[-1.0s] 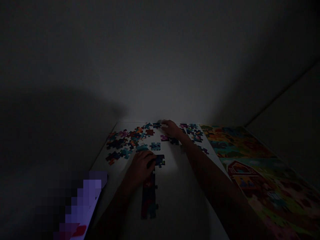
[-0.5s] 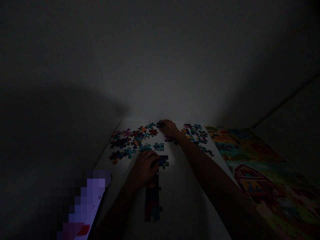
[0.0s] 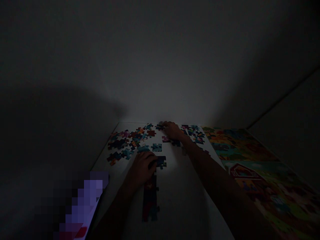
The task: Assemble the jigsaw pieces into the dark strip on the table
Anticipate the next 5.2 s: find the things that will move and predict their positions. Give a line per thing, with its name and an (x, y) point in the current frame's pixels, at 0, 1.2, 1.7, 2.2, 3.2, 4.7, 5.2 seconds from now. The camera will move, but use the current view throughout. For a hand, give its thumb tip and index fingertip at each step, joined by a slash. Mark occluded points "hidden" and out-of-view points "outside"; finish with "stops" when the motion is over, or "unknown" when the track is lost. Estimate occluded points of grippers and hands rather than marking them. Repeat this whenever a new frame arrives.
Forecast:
teal jigsaw piece with yellow-orange streak: hidden hidden hidden hidden (197, 129) (178, 152) (179, 147)
right hand: (165, 129)/(163, 126) (207, 131)/(202, 130) (207, 134)/(201, 131) (202, 136)/(200, 131) (200, 132)/(200, 127) (180, 153)/(186, 150) (181, 149)/(188, 147)

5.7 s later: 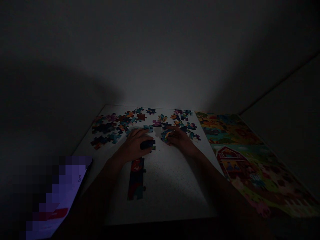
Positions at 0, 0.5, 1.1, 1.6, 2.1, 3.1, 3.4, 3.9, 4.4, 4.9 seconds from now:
teal jigsaw piece with yellow-orange streak: (165, 135) (165, 137) (171, 143) stops
left hand: (150, 148)/(153, 140) (150, 148)/(153, 140) (150, 147)/(152, 140) (149, 144)/(151, 138) (149, 143)/(150, 138) (149, 144)/(150, 138) (149, 144)/(150, 138) (149, 143)/(150, 137) (149, 144)/(150, 137) (148, 140)/(149, 136)
right hand: (167, 139)/(166, 129) (167, 139)/(167, 132) (174, 142)/(172, 140) (173, 143)/(171, 140) (190, 126)/(188, 127) (198, 121)/(193, 119) (197, 125)/(194, 122) (195, 127)/(191, 122) (191, 124)/(189, 121) (173, 124)/(170, 121)

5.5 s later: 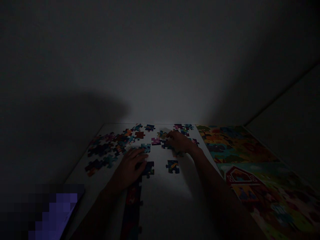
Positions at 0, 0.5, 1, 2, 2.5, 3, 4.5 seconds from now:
dark blue jigsaw piece: (150, 127) (150, 127) (150, 127) (154, 129) (157, 130) (171, 141) (193, 180)
left hand: (144, 160)/(148, 157) (130, 157)/(138, 152) (132, 156)/(138, 152) (133, 155)/(138, 152) (133, 155)/(138, 152) (134, 155)/(139, 152) (136, 154)/(140, 152)
right hand: (166, 143)/(165, 138) (159, 133)/(157, 129) (149, 131)/(150, 125) unknown

